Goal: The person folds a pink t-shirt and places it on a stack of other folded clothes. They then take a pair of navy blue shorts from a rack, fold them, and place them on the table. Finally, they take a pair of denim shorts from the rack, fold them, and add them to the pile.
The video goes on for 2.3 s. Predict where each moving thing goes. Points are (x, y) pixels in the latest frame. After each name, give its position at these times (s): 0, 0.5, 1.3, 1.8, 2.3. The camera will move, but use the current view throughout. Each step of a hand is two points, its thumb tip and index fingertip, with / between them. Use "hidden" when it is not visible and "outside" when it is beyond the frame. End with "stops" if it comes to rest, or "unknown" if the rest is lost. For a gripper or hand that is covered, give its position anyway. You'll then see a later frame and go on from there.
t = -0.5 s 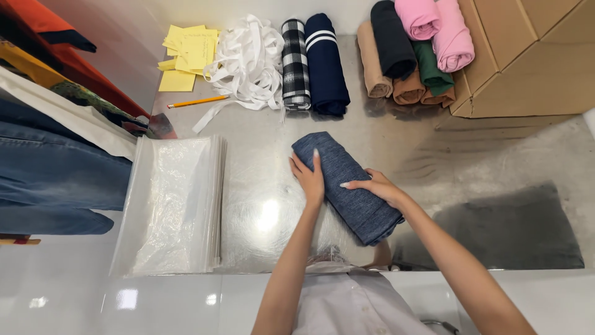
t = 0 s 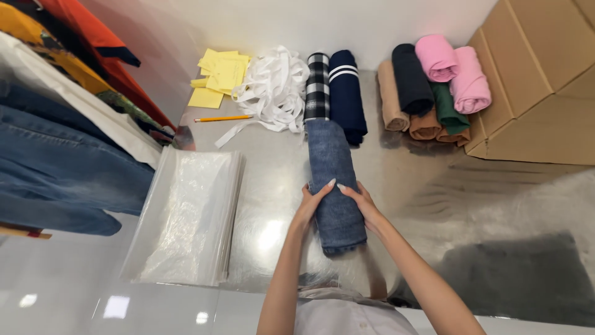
rolled blue denim shorts: (334, 185) (316, 116) (329, 81) stops
rolled navy shorts with white stripes: (348, 97) (348, 97) (348, 97) (354, 100) (362, 99)
left hand: (340, 181)/(311, 183) (319, 115)/(311, 120) (331, 77)/(324, 87) (329, 82)/(324, 91) (333, 82)/(325, 91)
right hand: (335, 186)/(341, 180) (331, 126)/(336, 116) (347, 117)/(345, 99) (346, 106)/(364, 101) (355, 102)/(373, 104)

